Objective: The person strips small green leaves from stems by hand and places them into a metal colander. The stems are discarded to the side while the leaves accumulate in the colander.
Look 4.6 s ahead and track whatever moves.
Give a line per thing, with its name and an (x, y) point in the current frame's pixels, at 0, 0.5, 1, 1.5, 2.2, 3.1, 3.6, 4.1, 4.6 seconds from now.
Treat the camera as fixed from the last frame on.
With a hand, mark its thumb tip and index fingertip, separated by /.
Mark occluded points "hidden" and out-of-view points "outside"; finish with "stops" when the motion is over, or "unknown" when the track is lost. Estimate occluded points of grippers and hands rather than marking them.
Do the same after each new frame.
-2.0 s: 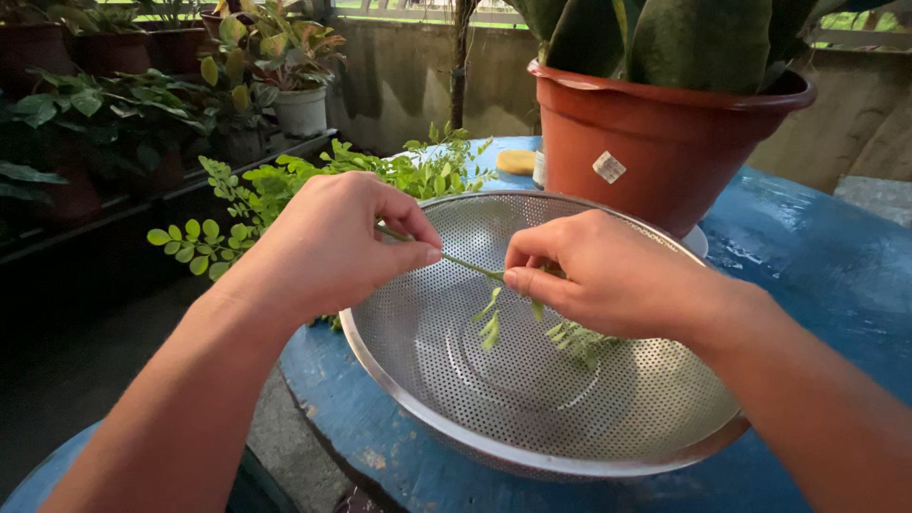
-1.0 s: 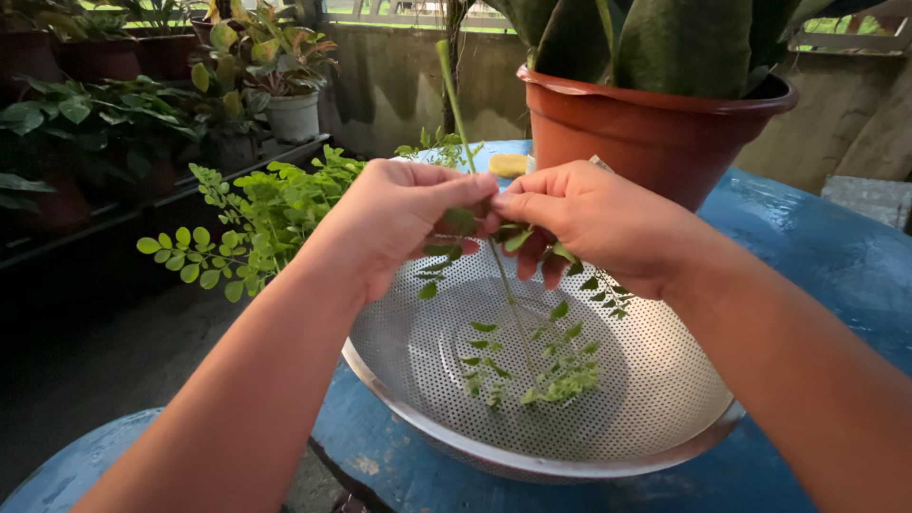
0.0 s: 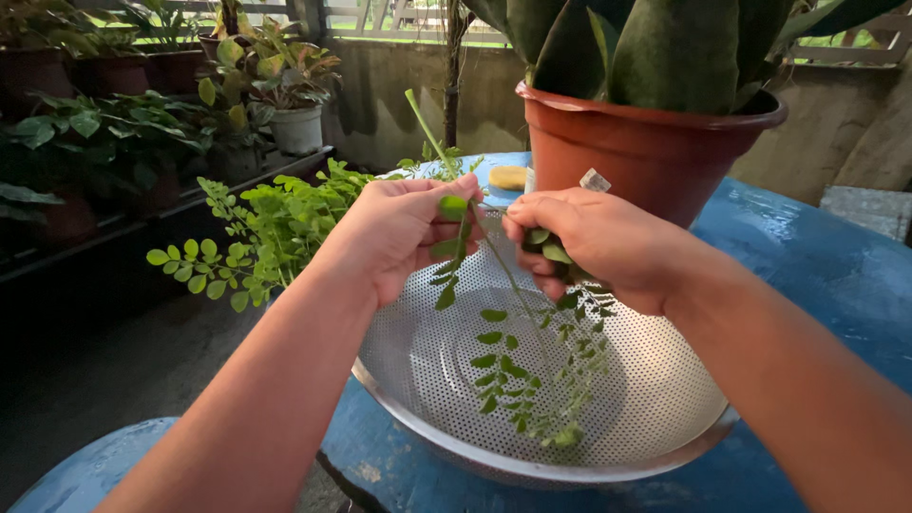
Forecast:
green leafy stem: (489, 242) (416, 209) (522, 239) (525, 239) (464, 198) (512, 225) (512, 211) (521, 198) (429, 161)
left hand: (468, 177)/(471, 205) (381, 122)/(377, 148) (524, 165)/(509, 195) (532, 169)/(511, 202) (431, 115)/(416, 147) (517, 202)/(513, 222) (523, 198)/(523, 218) (529, 198)/(529, 213) (447, 166)/(451, 175)
right hand: (517, 209)/(521, 250) (578, 202)/(582, 246) (545, 184)/(524, 199) (528, 193)/(521, 231) (557, 252)/(527, 253) (520, 225)/(523, 255) (534, 224)/(521, 260) (542, 214)/(544, 241) (556, 238)/(551, 260)

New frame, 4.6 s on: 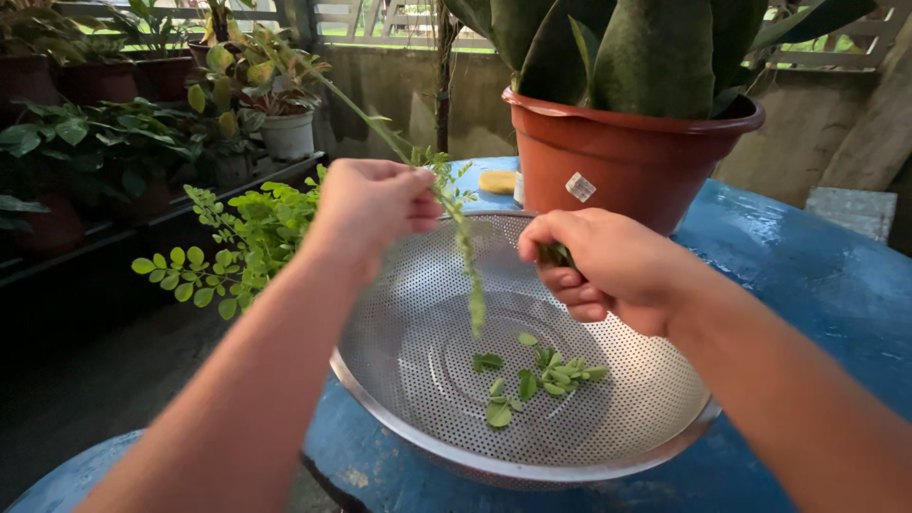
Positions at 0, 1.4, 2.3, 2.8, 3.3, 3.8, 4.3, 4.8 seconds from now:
metal colander: (524, 348) (524, 348) (524, 348) (524, 348) (530, 348) (522, 355) (508, 373) (508, 373)
green leafy stem: (416, 165) (404, 145) (354, 127) (579, 177) (643, 177) (611, 239) hidden hidden
left hand: (434, 170)/(439, 179) (424, 149)/(420, 163) (373, 126)/(373, 135) (581, 228)/(572, 246) (591, 452)/(553, 438) (542, 510)/(521, 488) (439, 266)/(445, 274) (341, 269)/(327, 260)
right hand: (542, 241)/(538, 262) (524, 275)/(506, 250) (563, 231)/(548, 267) (578, 204)/(559, 208) (677, 204)/(669, 197) (650, 262)/(646, 250) (649, 314)/(638, 277) (566, 250)/(563, 225)

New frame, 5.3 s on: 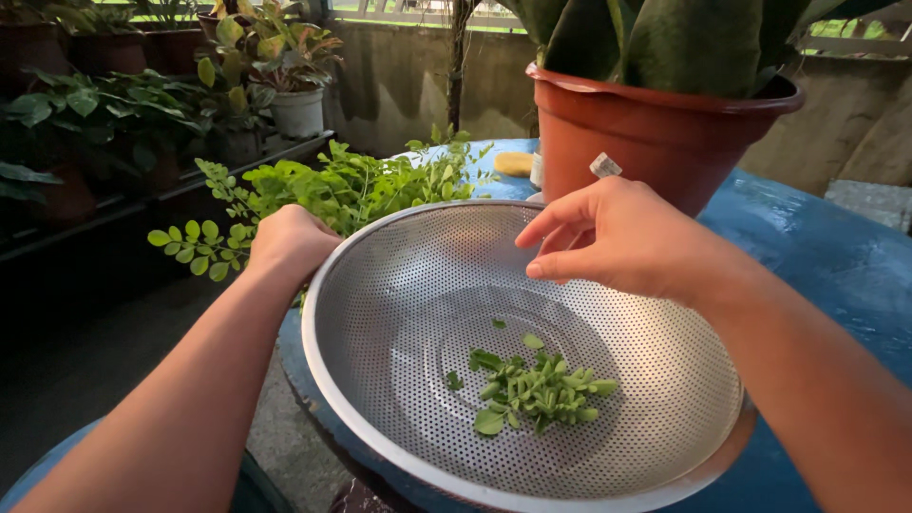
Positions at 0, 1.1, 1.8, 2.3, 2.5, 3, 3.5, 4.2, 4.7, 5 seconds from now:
green leafy stem: hidden (458, 113) (463, 192) (441, 207) (391, 190) (478, 216) (479, 217) (454, 183) (485, 182) (467, 190)
left hand: (348, 250)/(330, 244) (468, 16)/outside (456, 124)/(463, 136) (403, 135)/(415, 142) (359, 103)/(365, 117) (478, 162)/(476, 175) (485, 151)/(477, 174) (429, 119)/(433, 136) (469, 132)/(474, 159) (462, 164)/(458, 183)
right hand: (529, 271)/(520, 244) (487, 111)/(499, 108) (479, 155)/(463, 192) (522, 181)/(533, 219) (552, 178)/(560, 240) (489, 187)/(483, 181) (496, 171)/(494, 212) (537, 220)/(505, 221) (505, 219)/(500, 241) (507, 209)/(509, 245)

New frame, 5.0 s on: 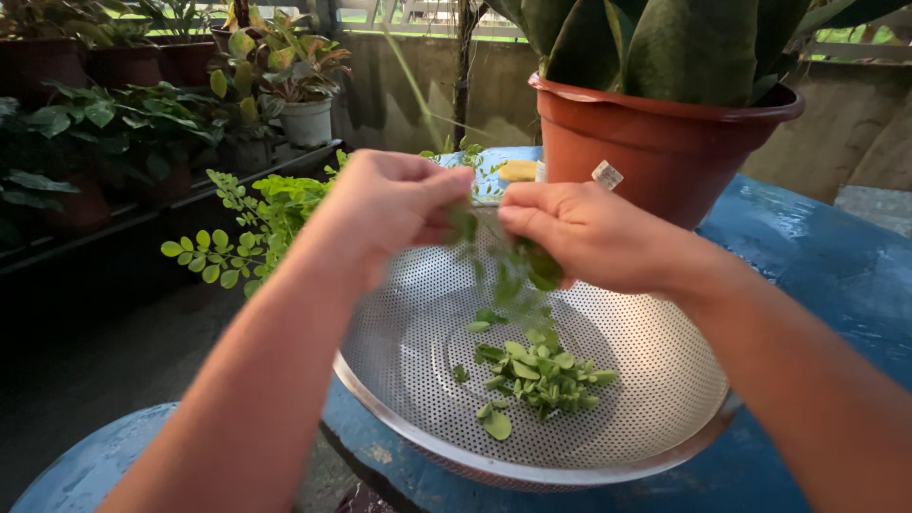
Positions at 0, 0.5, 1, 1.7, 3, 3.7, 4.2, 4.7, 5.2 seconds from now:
green leafy stem: (473, 197) (478, 186) (486, 183) (472, 150) (576, 117) hidden hidden hidden hidden
green leafy stem: hidden hidden hidden hidden hidden hidden hidden (448, 155) (490, 197)
left hand: (468, 172)/(464, 191) (491, 173)/(481, 195) (503, 170)/(490, 202) (482, 130)/(474, 164) (500, 197)/(492, 214) (351, 266)/(336, 257) (357, 248)/(336, 244) (399, 161)/(395, 148) (460, 188)/(455, 172)
right hand: (511, 215)/(514, 250) (528, 204)/(501, 220) (507, 199)/(480, 218) (499, 197)/(480, 229) (593, 150)/(587, 152) (634, 218)/(641, 213) (604, 202)/(608, 191) (553, 135)/(546, 106) (484, 197)/(482, 139)

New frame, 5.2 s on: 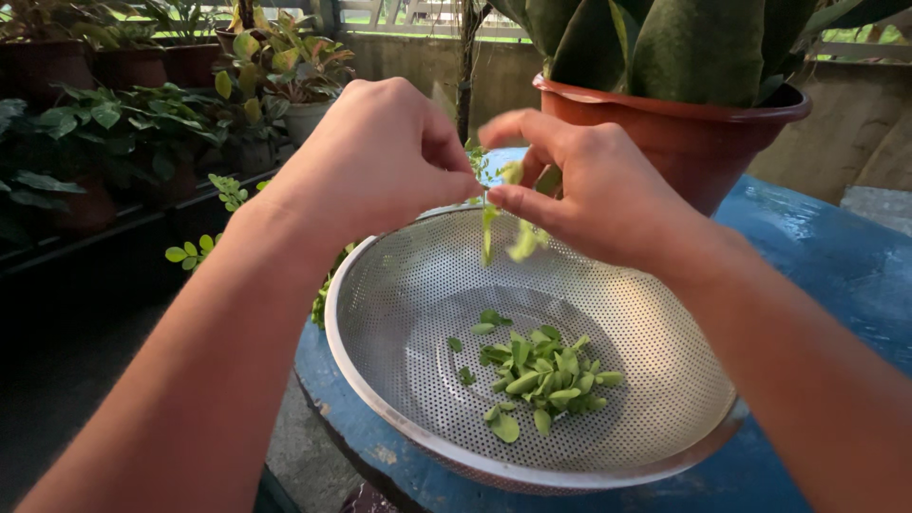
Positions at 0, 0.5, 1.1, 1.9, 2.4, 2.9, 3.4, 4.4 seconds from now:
green leafy stem: (492, 197) (500, 186) (490, 229) (508, 238) (446, 210) (491, 186) (500, 190) (415, 165)
left hand: (461, 187)/(456, 171) (475, 129)/(465, 137) (465, 164)/(473, 190) (510, 169)/(491, 195) (435, 133)/(421, 156) (482, 141)/(444, 157) (506, 181)/(491, 214) (412, 136)/(415, 150)
right hand: (486, 196)/(483, 138) (494, 169)/(502, 156) (506, 193)/(514, 220) (510, 192)/(493, 212) (541, 206)/(549, 257) (509, 217)/(512, 237) (511, 208)/(507, 215) (535, 238)/(540, 279)

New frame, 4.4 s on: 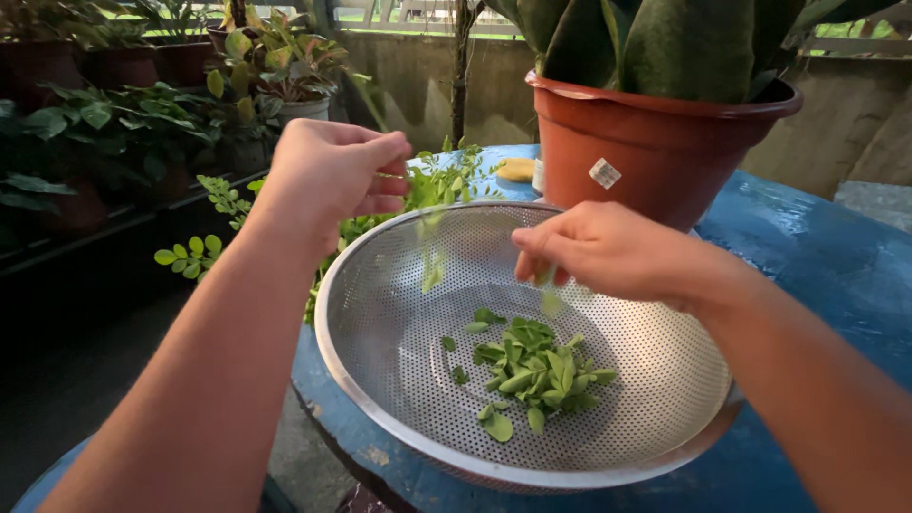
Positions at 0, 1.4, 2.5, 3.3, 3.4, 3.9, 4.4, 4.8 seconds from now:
green leafy stem: (405, 168) (452, 153) (608, 156) hidden hidden hidden hidden hidden
green leafy stem: hidden hidden hidden hidden hidden (355, 167) (486, 175) (481, 166)
left hand: (402, 139)/(405, 153) (450, 141)/(459, 161) (325, 197)/(316, 199) (358, 255)/(324, 267) (362, 256)/(324, 266) (345, 210)/(334, 191) (444, 153)/(468, 137) (493, 93)/(484, 99)
right hand: (526, 240)/(532, 281) (503, 189)/(506, 235) (641, 182)/(643, 182) (597, 204)/(597, 184) (592, 209)/(593, 189) (579, 221)/(578, 195) (488, 184)/(487, 159) (506, 128)/(497, 170)

